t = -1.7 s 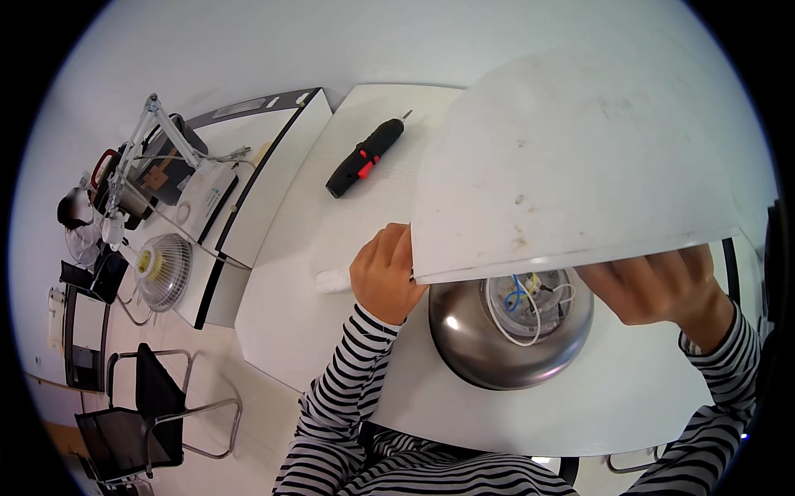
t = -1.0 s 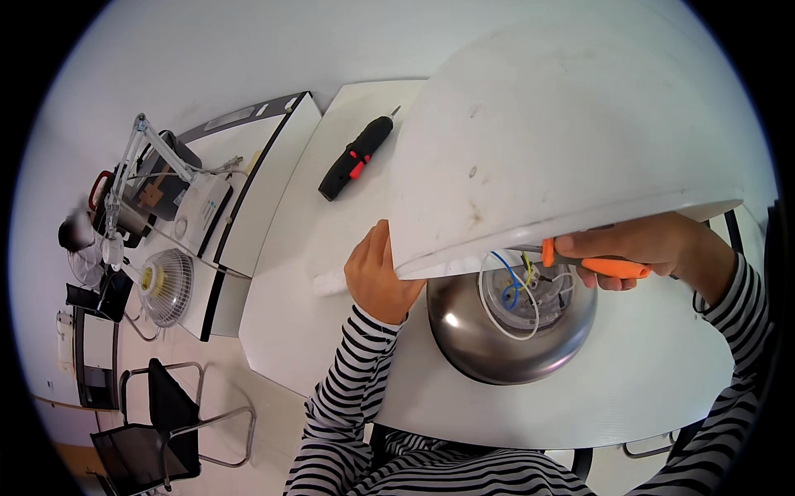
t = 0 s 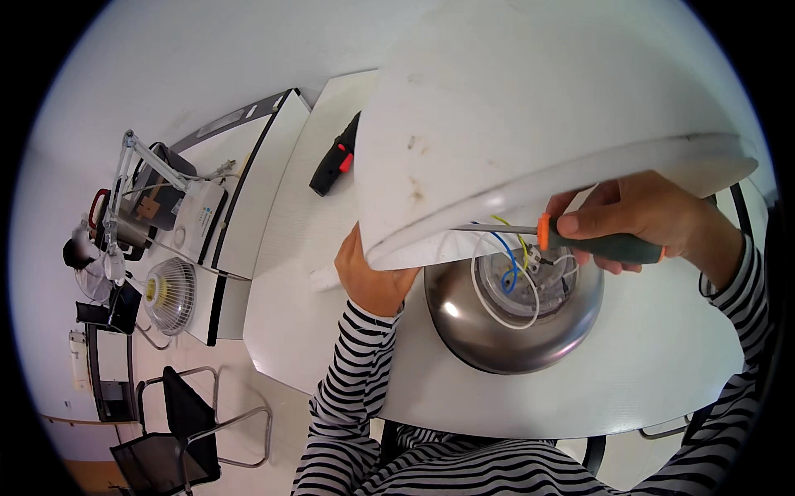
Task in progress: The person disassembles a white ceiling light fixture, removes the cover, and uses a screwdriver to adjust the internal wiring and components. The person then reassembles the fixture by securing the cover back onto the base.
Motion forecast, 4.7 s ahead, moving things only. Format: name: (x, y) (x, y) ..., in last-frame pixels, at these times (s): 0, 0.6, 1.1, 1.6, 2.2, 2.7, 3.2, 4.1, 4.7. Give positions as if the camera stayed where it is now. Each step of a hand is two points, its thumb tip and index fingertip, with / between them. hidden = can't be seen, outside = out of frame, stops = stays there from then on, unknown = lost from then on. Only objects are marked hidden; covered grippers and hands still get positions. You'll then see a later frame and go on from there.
white plastic dome cover with handle: (534, 124) (515, 125) (536, 137) (554, 129) (551, 142) (540, 129) (526, 118) (512, 116) (503, 114)
orange and black screwdriver: (565, 236) (591, 255) (595, 253) (623, 272) (618, 277) (608, 279) (594, 282) stops
left hand: (425, 243)/(393, 213) (412, 263)/(384, 231) (376, 311)/(390, 297) (410, 235)/(418, 220) (405, 256)/(410, 222) (392, 251)/(398, 229) (384, 234)/(385, 224) (376, 227)/(376, 221) (375, 222)/(375, 216)
right hand: (561, 230)/(565, 227) (625, 287)/(619, 245) (618, 280)/(613, 240) (641, 276)/(640, 240) (637, 286)/(633, 250) (624, 291)/(617, 257) (614, 278)/(611, 254) (618, 275)/(617, 254) (612, 278)/(609, 250)

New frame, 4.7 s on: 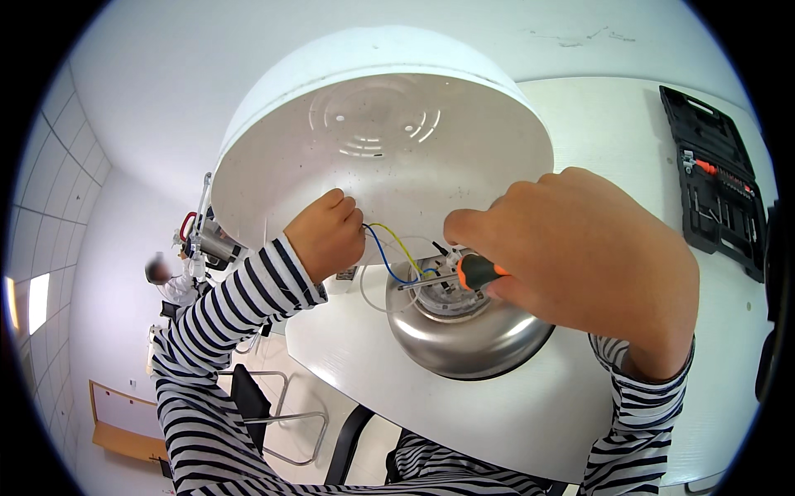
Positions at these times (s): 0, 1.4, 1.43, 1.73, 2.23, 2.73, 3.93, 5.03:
orange and black screwdriver: (470, 272) (484, 270) (485, 270) (487, 268) (490, 268) (487, 281) (411, 214) (397, 208)
left hand: (339, 238)/(338, 234) (344, 296)/(330, 274) (347, 293)/(332, 273) (354, 298)/(336, 279) (357, 299)/(340, 281) (375, 305)/(354, 281) (419, 407)/(427, 405) (408, 207)/(436, 185)
right hand: (509, 273)/(487, 239) (519, 292)/(483, 233) (518, 295)/(480, 234) (529, 286)/(494, 230) (520, 293)/(481, 231) (525, 308)/(488, 247) (475, 236)/(438, 201) (440, 210)/(401, 180)

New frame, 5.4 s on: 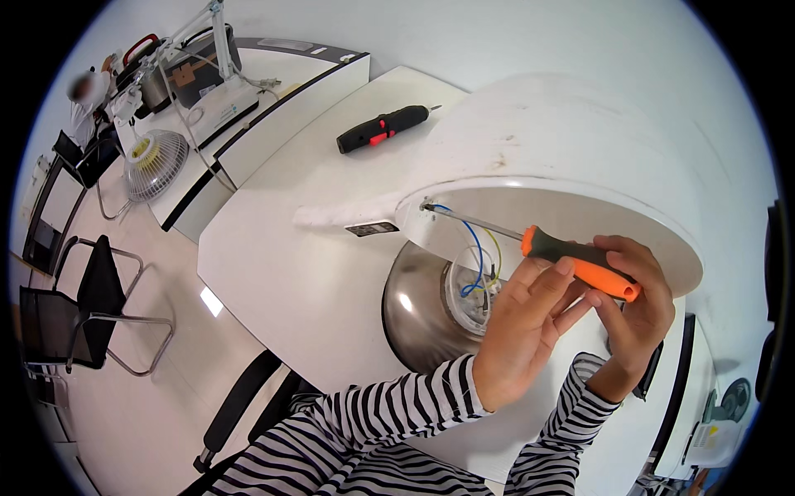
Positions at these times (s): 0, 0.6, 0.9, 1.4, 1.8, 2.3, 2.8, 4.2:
orange and black screwdriver: (540, 244) (545, 248) (542, 243) (541, 245) (542, 243) (541, 239) (535, 237) (525, 235)
left hand: (563, 259)/(577, 252) (568, 263)/(581, 265) (564, 260)/(576, 259) (566, 261)/(576, 261) (567, 261)/(576, 261) (569, 260)/(579, 252) (570, 247)/(578, 236) (578, 258)/(578, 234)
right hand: (585, 295)/(609, 256) (595, 293)/(616, 265) (592, 290)/(611, 262) (590, 293)/(612, 263) (590, 292)/(612, 262) (612, 258)/(613, 243) (608, 270)/(613, 241) (598, 286)/(619, 247)

